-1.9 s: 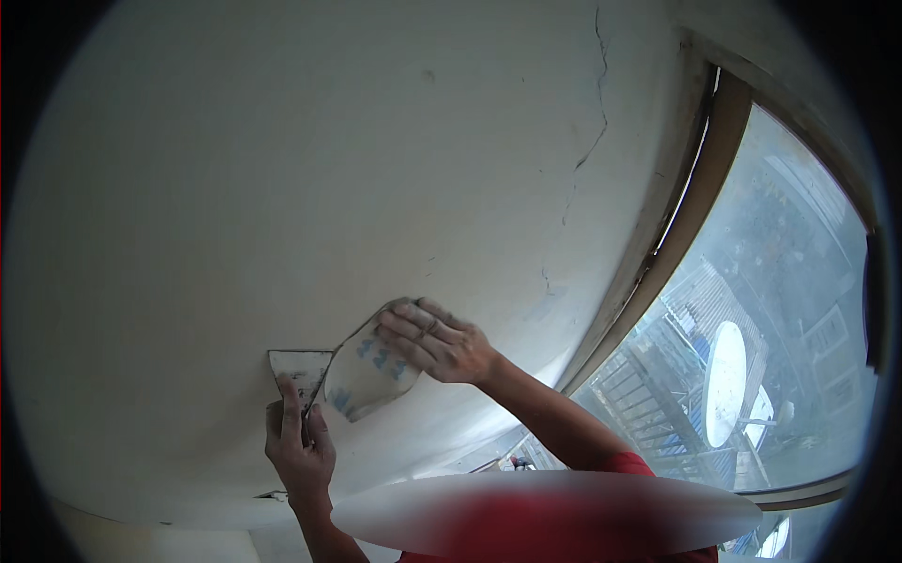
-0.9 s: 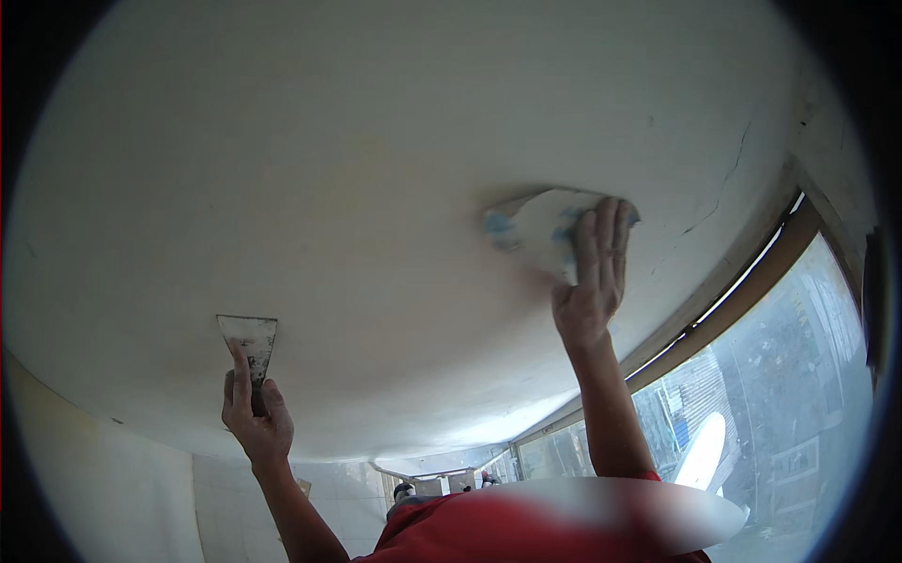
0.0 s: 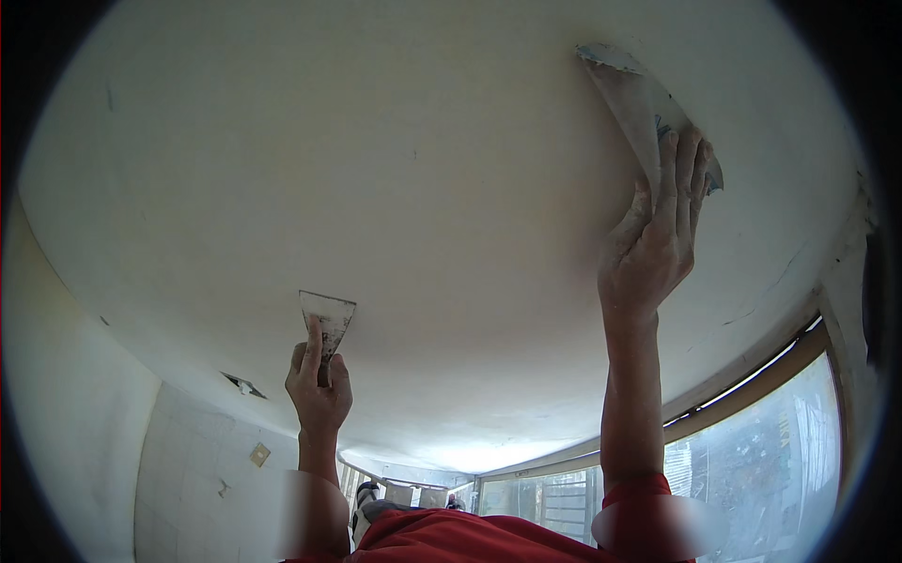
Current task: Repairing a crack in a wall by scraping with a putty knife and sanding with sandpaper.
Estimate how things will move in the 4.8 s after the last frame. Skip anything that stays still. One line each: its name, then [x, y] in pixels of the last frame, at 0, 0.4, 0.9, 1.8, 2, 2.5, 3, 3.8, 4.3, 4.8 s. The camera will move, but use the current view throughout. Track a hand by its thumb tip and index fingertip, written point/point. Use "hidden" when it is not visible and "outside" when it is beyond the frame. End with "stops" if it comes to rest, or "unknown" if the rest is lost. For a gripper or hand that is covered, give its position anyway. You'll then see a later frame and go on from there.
metal putty knife: [327, 321] [294, 322] [304, 333] [290, 346] [303, 359] [291, 349] [297, 350] [299, 367] [278, 348] [375, 326]
sandpaper sheet with blue print: [648, 120] [591, 94] [384, 64] [172, 155] [233, 326] [146, 156] [225, 189] [235, 304] [381, 350] [695, 365]
left hand: [331, 357]/[308, 317] [311, 355]/[282, 319] [329, 356]/[294, 335] [318, 366]/[284, 351] [327, 374]/[294, 359] [321, 371]/[287, 356] [329, 374]/[296, 354] [326, 404]/[297, 376] [307, 390]/[278, 353] [383, 367]/[367, 329]
right hand: [605, 188]/[624, 146] [566, 177]/[570, 128] [405, 148]/[377, 105] [196, 182]/[177, 160] [252, 327]/[234, 311] [166, 179]/[149, 162] [258, 226]/[235, 199] [263, 318]/[241, 299] [417, 364]/[398, 337] [671, 373]/[689, 368]

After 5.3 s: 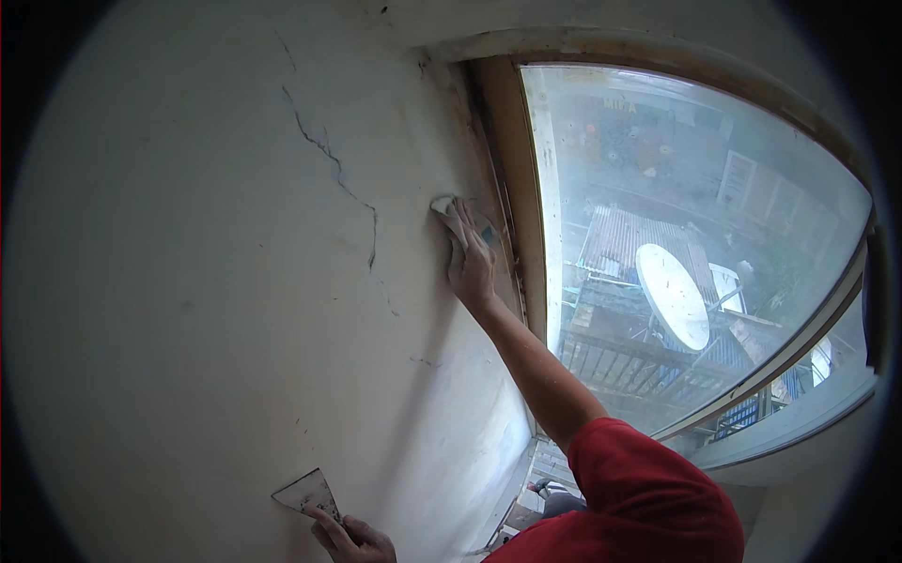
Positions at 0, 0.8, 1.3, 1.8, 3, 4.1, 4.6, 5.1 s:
metal putty knife: [310, 497] [412, 443] [465, 253] [705, 79] [608, 320] [622, 28] outside outside
sandpaper sheet with blue print: [462, 222] [787, 73] hidden hidden [601, 402] [490, 453] [498, 454] [496, 468]
left hand: [344, 521]/[305, 507] [429, 478]/[405, 452] [471, 321]/[452, 263] [726, 140]/[679, 72] [587, 365]/[601, 362] [469, 439]/[483, 443] [484, 443]/[496, 450] [482, 459]/[493, 462]
right hand: [458, 238]/[451, 213] [734, 44]/[753, 18] unknown

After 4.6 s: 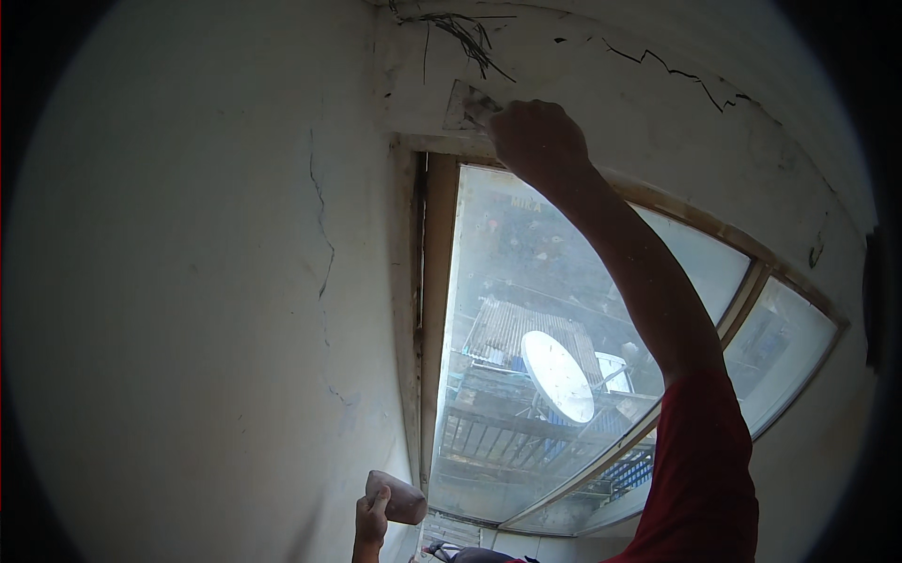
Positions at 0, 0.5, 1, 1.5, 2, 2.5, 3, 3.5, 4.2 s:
metal putty knife: [472, 108] [426, 64] [445, 35] [534, 34] [655, 97] [663, 96] [671, 99] stops
sandpaper sheet with blue print: [397, 498] [395, 515] [384, 516] [403, 492] [561, 155] [430, 20] [493, 50] [474, 64] [552, 129]
left hand: [383, 487]/[395, 495] [380, 506]/[391, 510] [370, 507]/[380, 511] [392, 481]/[402, 488] [568, 154]/[534, 171] [437, 42]/[438, 12] [507, 70]/[513, 38] [508, 94]/[515, 56] [543, 149]/[554, 109]
right hand: [496, 124]/[473, 105] [449, 78]/[455, 84] [483, 52]/[486, 58] [558, 45]/[543, 30] [666, 130]/[659, 99] [672, 128]/[669, 95] [678, 126]/[676, 93] stops

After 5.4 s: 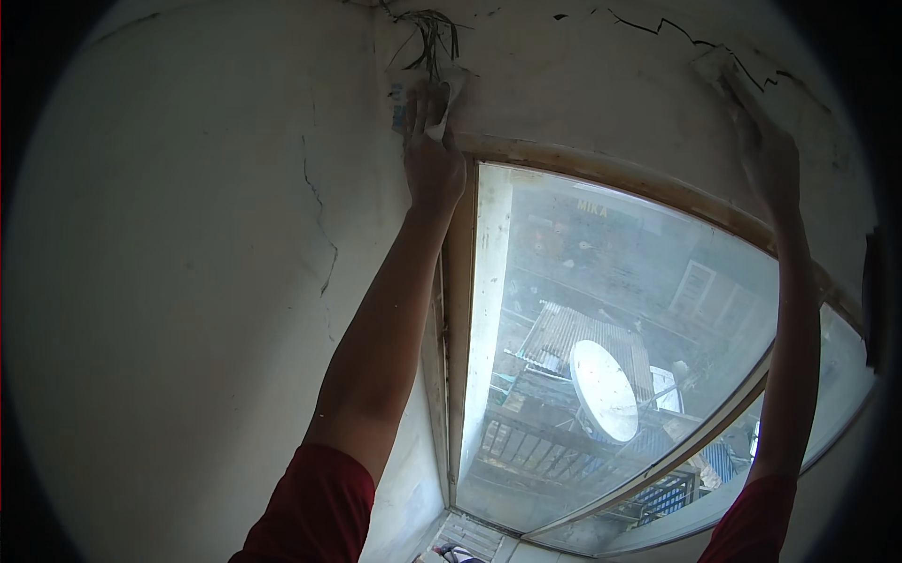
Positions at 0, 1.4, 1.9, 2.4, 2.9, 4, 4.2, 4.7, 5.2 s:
metal putty knife: [719, 72] [720, 72] [726, 69] [726, 77] [742, 93] [502, 432] [505, 436] [814, 200] [840, 166]
sandpaper sheet with blue print: [428, 103] [421, 95] [410, 64] [469, 8] [584, 82] [504, 456] [505, 456] [470, 445] [446, 481]
left hand: [470, 127]/[458, 87] [453, 124]/[449, 84] [442, 92]/[428, 77] [480, 47]/[472, 37] [565, 110]/[586, 73] [502, 441]/[509, 453] [499, 444]/[501, 459] [452, 434]/[459, 432] [436, 469]/[439, 469]
right hand: [737, 109]/[731, 74] [743, 111]/[736, 77] [747, 110]/[745, 80] [737, 110]/[730, 74] [752, 134]/[749, 100] [503, 462]/[528, 440] [498, 472]/[522, 441] [803, 230]/[808, 206] [842, 188]/[842, 187]

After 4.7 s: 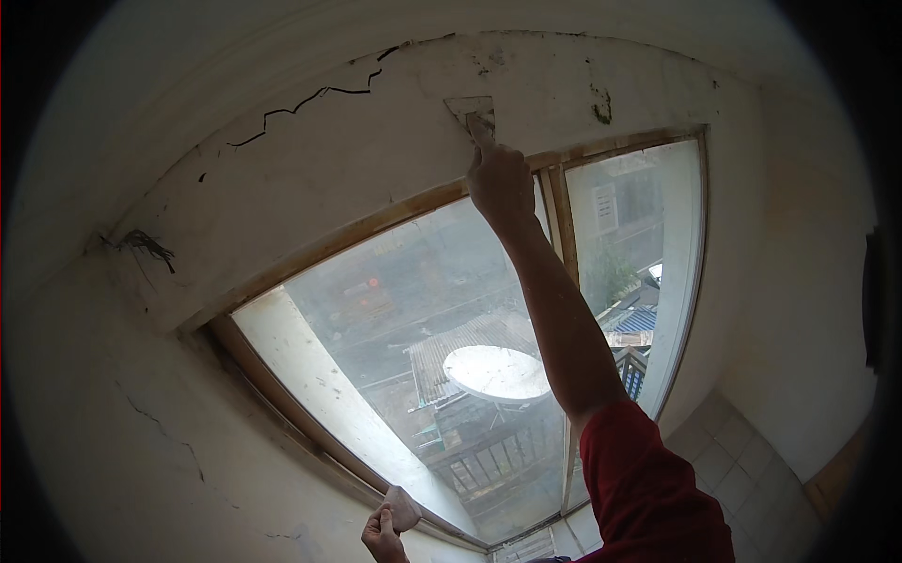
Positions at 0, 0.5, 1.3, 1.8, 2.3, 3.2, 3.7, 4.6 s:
metal putty knife: [475, 118] [496, 62] [436, 75] [460, 56] [448, 88] [422, 118] [468, 79] [443, 153]
sandpaper sheet with blue print: [402, 508] [421, 543] outside outside outside [405, 543] [275, 134] [257, 149]
left hand: [381, 512]/[385, 507] [404, 543]/[408, 541] outside outside outside [393, 546]/[393, 540] [291, 168]/[327, 118] [302, 180]/[281, 133]
right hand: [479, 151]/[475, 128] [506, 78]/[511, 76] [456, 86]/[447, 70] [476, 70]/[475, 59] [470, 108]/[458, 90] [439, 141]/[428, 122] [479, 105]/[470, 81] [462, 175]/[442, 147]

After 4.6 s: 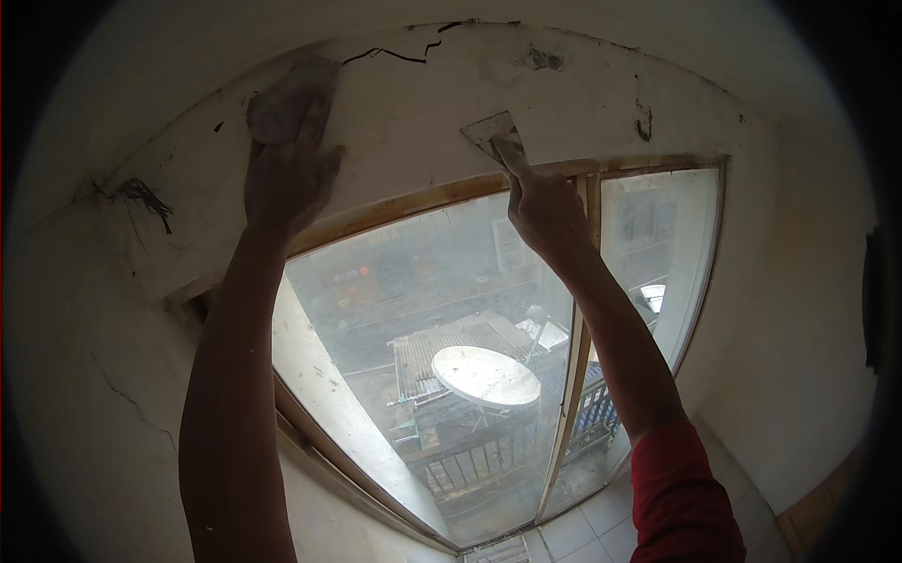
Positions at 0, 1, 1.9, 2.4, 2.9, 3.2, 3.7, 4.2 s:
metal putty knife: [498, 139] [599, 109] [586, 49] [626, 67] [617, 42] [593, 42] [557, 34] [524, 29]
right hand: [514, 167]/[499, 133] [611, 131]/[605, 116] [602, 70]/[594, 57] [628, 77]/[624, 84] [621, 54]/[628, 61] [583, 67]/[596, 69] [550, 55]/[536, 56] [517, 54]/[501, 58]

